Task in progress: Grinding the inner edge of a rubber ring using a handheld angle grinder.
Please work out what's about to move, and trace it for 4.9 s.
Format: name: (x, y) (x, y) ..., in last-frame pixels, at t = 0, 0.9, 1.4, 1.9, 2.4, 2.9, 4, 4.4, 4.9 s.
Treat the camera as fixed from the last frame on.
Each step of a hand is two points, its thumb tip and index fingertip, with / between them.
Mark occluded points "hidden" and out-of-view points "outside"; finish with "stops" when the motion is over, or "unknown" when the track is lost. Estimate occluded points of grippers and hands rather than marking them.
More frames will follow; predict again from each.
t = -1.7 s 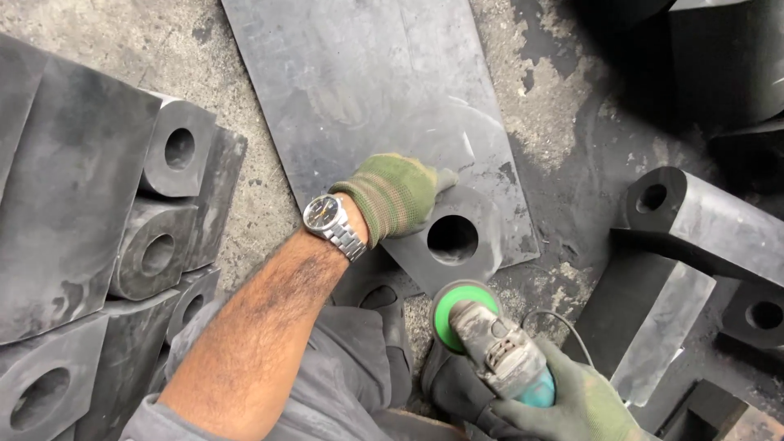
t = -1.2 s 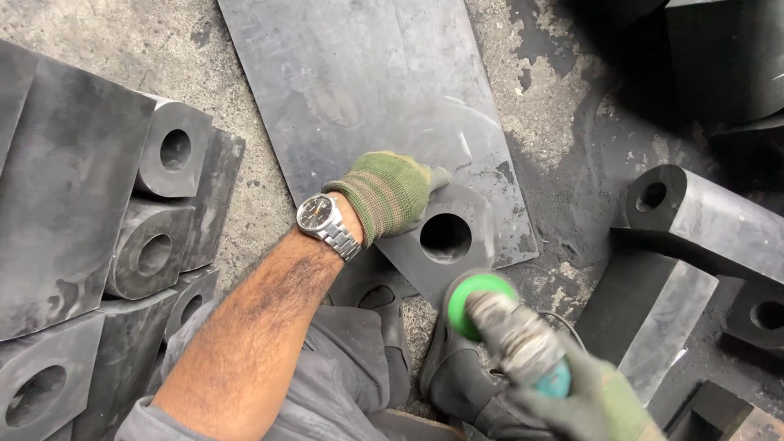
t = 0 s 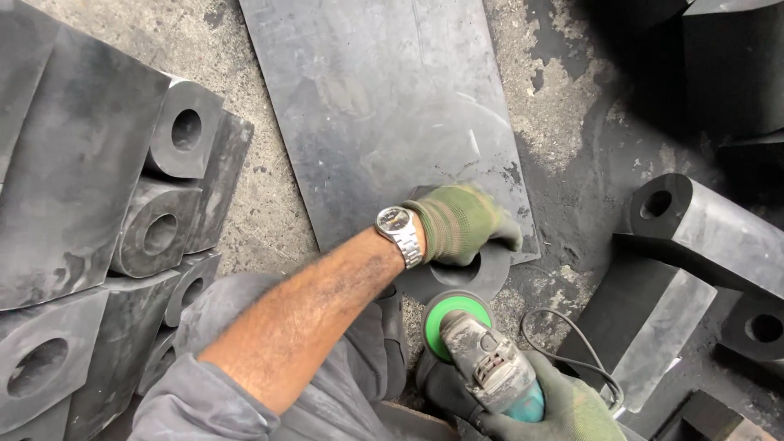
angle grinder with green disc: (486, 358) (481, 354) (487, 364) (498, 357) (531, 334) (532, 332) (504, 346) (495, 344) (565, 314)
left hand: (468, 248)/(511, 242) (443, 244)/(443, 198) (444, 241)/(443, 195) (444, 236)/(441, 193) (445, 232)/(444, 189) (442, 228)/(442, 191) (445, 232)/(436, 202) (446, 234)/(445, 189) (444, 239)/(420, 197)
right hand: (495, 420)/(509, 350) (485, 413)/(503, 350) (495, 424)/(507, 352) (497, 412)/(520, 350) (517, 391)/(545, 334) (513, 391)/(541, 343) (491, 399)/(517, 343) (481, 401)/(508, 341) (545, 369)/(564, 345)

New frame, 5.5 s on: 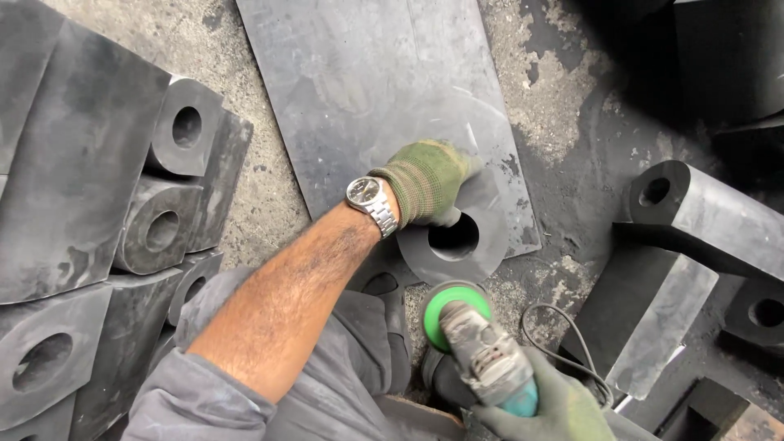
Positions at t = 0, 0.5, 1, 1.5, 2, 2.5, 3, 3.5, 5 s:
angle grinder with green disc: (483, 350) (533, 312) (520, 324) (493, 350) (488, 341) (503, 328) (519, 310) (600, 290) (508, 332)
left hand: (450, 219)/(463, 178) (452, 219)/(460, 183) (450, 220)/(464, 180) (447, 223)/(461, 179) (445, 223)/(466, 178) (445, 217)/(477, 177) (442, 214)/(478, 177) (446, 217)/(473, 186) (429, 227)/(409, 195)
right hand: (484, 410)/(503, 346) (517, 368)/(541, 320) (511, 376)/(534, 332) (496, 407)/(517, 345) (494, 398)/(516, 333) (495, 389)/(516, 332) (507, 372)/(524, 321) (586, 343)/(608, 315) (514, 394)/(519, 334)

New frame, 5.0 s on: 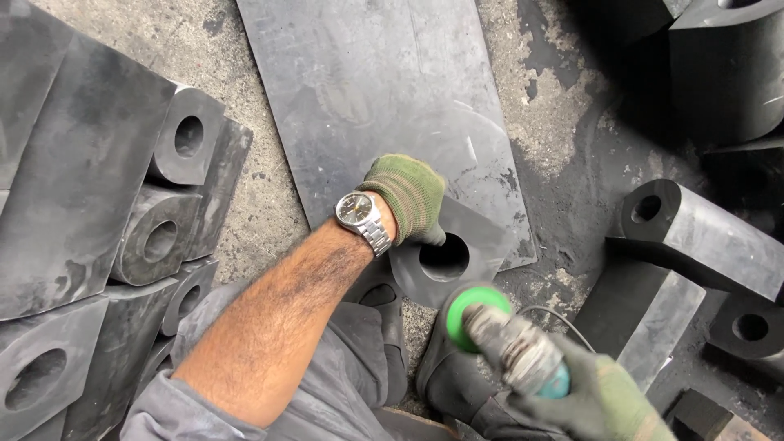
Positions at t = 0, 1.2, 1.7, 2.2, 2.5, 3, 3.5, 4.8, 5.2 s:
angle grinder with green disc: (510, 344) (513, 350) (534, 303) (524, 301) (527, 286) (535, 309) (533, 337) (512, 331) (491, 346)
left hand: (433, 239)/(413, 206) (424, 241)/(414, 208) (419, 242)/(429, 194) (421, 244)/(433, 194) (422, 243)/(435, 194) (424, 242)/(436, 195) (429, 242)/(426, 195) (439, 240)/(450, 180) (436, 240)/(446, 180)
right hand: (515, 407)/(520, 345) (525, 406)/(534, 336) (519, 366)/(542, 326) (519, 355)/(547, 316) (521, 350)/(544, 307) (532, 360)/(550, 312) (542, 391)/(542, 333) (509, 396)/(521, 338) (502, 407)/(507, 341)

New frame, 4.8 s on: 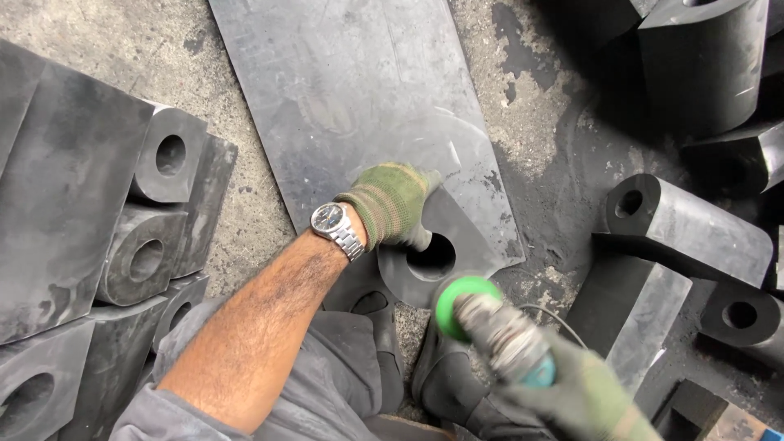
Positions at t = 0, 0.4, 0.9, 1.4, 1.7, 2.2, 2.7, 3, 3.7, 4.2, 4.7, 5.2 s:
angle grinder with green disc: (499, 333) (479, 348) (491, 341) (474, 356) (576, 299) (482, 342) (463, 342) (469, 301) (467, 312) (456, 293) (619, 255) (626, 287)
black D-shaped rubber block with hole: (434, 252) (430, 253) (436, 252) (435, 252) (433, 248) (434, 253) (432, 248) (436, 246) (432, 246) (428, 245) (432, 244) (465, 262)
left hand: (422, 246)/(431, 187) (419, 247)/(427, 188) (420, 240)/(416, 199) (418, 239)/(417, 197) (418, 235)/(414, 195) (416, 237)/(414, 194) (404, 197)/(418, 192) (392, 182)/(408, 176) (393, 177)/(399, 175) (389, 180)/(397, 174) (375, 177)/(375, 180) (502, 305)/(466, 285)
right hand: (497, 397)/(508, 339) (491, 409)/(495, 343) (494, 405)/(502, 338) (486, 419)/(496, 352) (555, 356)/(572, 337) (482, 406)/(497, 344) (468, 404)/(488, 330) (460, 357)/(484, 310) (472, 359)/(489, 301) (462, 350)/(474, 294) (609, 317)/(623, 282) (605, 320)/(607, 314)

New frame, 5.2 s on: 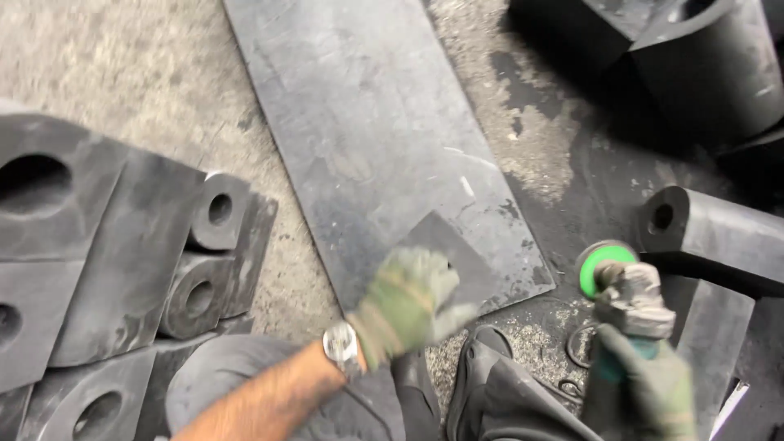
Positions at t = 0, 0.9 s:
angle grinder with green disc: (630, 300) (587, 397)
black D-shaped rubber block with hole: (439, 269) (433, 238)
left hand: (473, 305)/(443, 290) (439, 251)/(406, 236)
right hand: (610, 334)/(618, 331) (573, 416)/(569, 412)

